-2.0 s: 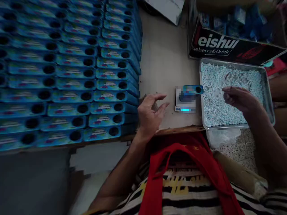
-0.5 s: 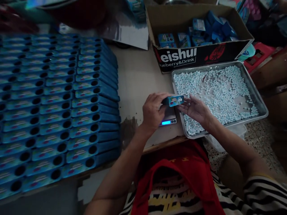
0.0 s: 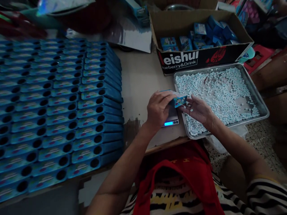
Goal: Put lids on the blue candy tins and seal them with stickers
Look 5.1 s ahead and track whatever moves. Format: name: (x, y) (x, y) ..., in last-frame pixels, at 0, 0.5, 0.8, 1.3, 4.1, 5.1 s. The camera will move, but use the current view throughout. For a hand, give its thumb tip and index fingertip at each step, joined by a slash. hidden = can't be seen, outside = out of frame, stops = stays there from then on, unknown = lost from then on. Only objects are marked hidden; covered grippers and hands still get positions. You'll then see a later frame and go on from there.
blue candy tin: (179, 102) (163, 106) (161, 107) (161, 107) hidden hidden
left hand: (172, 101)/(177, 96) (165, 111)/(157, 102) (149, 118)/(136, 106) (142, 126)/(132, 113) unknown
right hand: (189, 93)/(188, 97) (185, 100)/(184, 97) (163, 103)/(168, 102) (157, 98)/(165, 98) (166, 116)/(159, 113) (170, 95)/(170, 86)

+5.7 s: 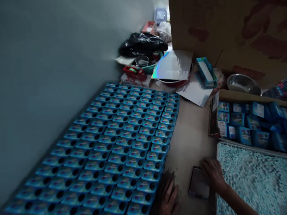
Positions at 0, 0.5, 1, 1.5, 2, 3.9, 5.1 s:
holographic sticker sheet: (173, 66) (173, 66) (173, 66) (188, 69) (218, 69) (219, 74) (219, 74)
steel bowl of blue lids: (173, 81) (173, 81) (173, 81) (168, 73) hidden (100, 108) (100, 108)
handful of blue lids: hidden hidden hidden hidden hidden (72, 102) (104, 150)
left hand: (172, 200)/(178, 186) (152, 116)/(152, 112) unknown
right hand: (202, 166)/(198, 163) (201, 166)/(201, 157) (195, 120)/(195, 123) (204, 72)/(208, 75) (221, 74)/(228, 68) (59, 90)/(59, 90) (78, 186)/(87, 188)

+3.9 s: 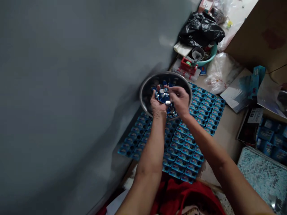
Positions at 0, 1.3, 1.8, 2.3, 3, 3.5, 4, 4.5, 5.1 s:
handful of blue lids: (162, 96) (182, 136) (179, 156) (181, 165) (184, 162) (187, 159) (187, 159) (188, 156) (188, 169)
left hand: (156, 87)/(165, 86) (175, 131)/(182, 125) (176, 147)/(180, 149) (179, 156)/(181, 158) (181, 153)/(184, 155) (184, 151)/(187, 151) (184, 149)/(187, 150) (187, 148)/(190, 149) (192, 163)/(193, 163)
right hand: (170, 92)/(166, 91) (184, 156)/(183, 157) (197, 180)/(195, 179) (193, 177)/(195, 173) (182, 175)/(180, 171) (198, 176)/(196, 175) (194, 170)/(196, 167) (199, 166)/(198, 165) (198, 160)/(199, 159)

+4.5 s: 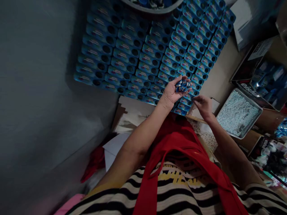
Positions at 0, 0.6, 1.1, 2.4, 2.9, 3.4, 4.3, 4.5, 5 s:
handful of blue lids: (183, 87) (183, 97) (189, 102) (178, 93) (183, 95) (184, 90) (186, 92) (187, 94) (180, 88)
left hand: (182, 76)/(186, 77) (187, 90)/(188, 92) (194, 101)/(194, 100) (180, 88)/(187, 87) (185, 89)/(187, 88) (185, 83)/(192, 83) (189, 86)/(193, 85) (189, 87)/(192, 87) (182, 81)/(188, 80)
right hand: (193, 99)/(192, 99) (193, 93)/(194, 93) (192, 94)/(186, 92) (193, 97)/(195, 93) (186, 91)/(185, 87) (196, 93)/(197, 92) (194, 91)/(190, 88) (195, 89)/(190, 86) (203, 88)/(202, 87)

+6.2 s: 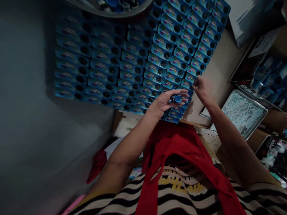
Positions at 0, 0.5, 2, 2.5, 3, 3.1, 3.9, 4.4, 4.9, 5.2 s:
handful of blue lids: (176, 99) (183, 105) (180, 87) (179, 95) (162, 88) (162, 90) (160, 93) (165, 97) (170, 101) (162, 100)
left hand: (181, 91)/(187, 91) (191, 100)/(193, 102) (178, 79)/(185, 74) (180, 89)/(183, 84) (159, 80)/(164, 73) (160, 81)/(165, 75) (157, 83)/(165, 79) (158, 82)/(166, 82) (167, 90)/(174, 88) (159, 89)/(165, 87)
right hand: (192, 84)/(194, 84) (184, 95)/(180, 94) (192, 75)/(196, 74) (188, 83)/(187, 83) (176, 64)/(181, 63) (175, 63)/(179, 62) (179, 75)/(179, 73) (161, 85)/(166, 88) (178, 96)/(176, 93) (177, 90)/(175, 89)

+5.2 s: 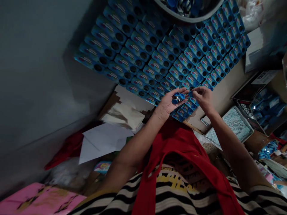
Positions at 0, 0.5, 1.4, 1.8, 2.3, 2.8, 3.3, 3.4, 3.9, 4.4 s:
handful of blue lids: (178, 98) (166, 91) (175, 90) (172, 91) (174, 95) (167, 89) (170, 94) (170, 96) (169, 98) (165, 99)
small round blue lid: (191, 94) (196, 81) hidden hidden hidden hidden hidden hidden hidden hidden
left hand: (179, 88)/(185, 87) (166, 79)/(172, 77) (173, 77)/(182, 76) (173, 80)/(179, 75) (175, 88)/(180, 82) (168, 78)/(173, 72) (172, 86)/(177, 80) (172, 88)/(177, 82) (171, 91)/(176, 84) (165, 92)/(170, 87)
right hand: (194, 93)/(191, 92) (201, 83)/(201, 81) (194, 88)/(192, 87) (189, 84)/(190, 82) (192, 91)/(191, 91) (190, 93)/(190, 88) (176, 92)/(175, 93) (177, 93)/(175, 92) (174, 98)/(174, 95) (187, 94)/(188, 94)

